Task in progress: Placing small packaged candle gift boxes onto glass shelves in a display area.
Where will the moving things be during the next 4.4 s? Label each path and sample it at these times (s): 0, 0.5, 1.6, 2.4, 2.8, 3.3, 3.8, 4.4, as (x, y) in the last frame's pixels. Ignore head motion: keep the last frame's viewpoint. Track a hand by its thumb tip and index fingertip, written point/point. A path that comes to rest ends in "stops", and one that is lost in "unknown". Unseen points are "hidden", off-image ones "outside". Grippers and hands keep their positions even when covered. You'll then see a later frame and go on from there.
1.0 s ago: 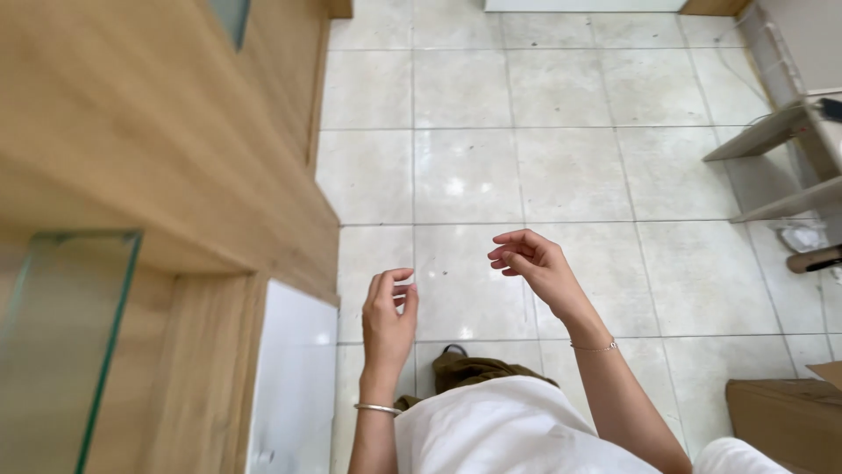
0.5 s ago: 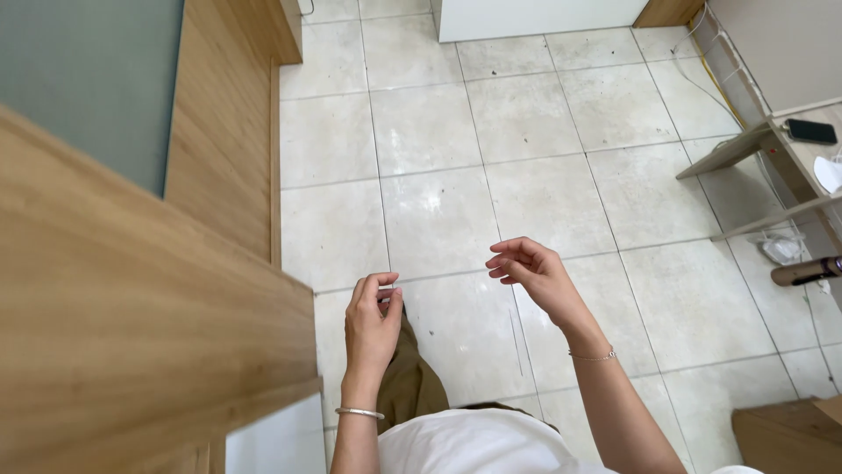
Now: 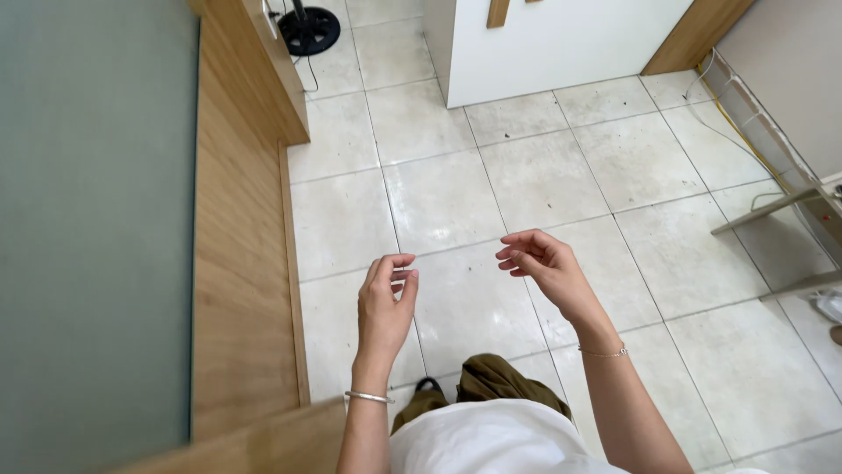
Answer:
left hand: (414, 272)/(411, 261) (386, 84)/(381, 76) outside outside outside outside outside outside
right hand: (515, 250)/(504, 243) (468, 65)/(459, 63) outside outside outside outside outside outside

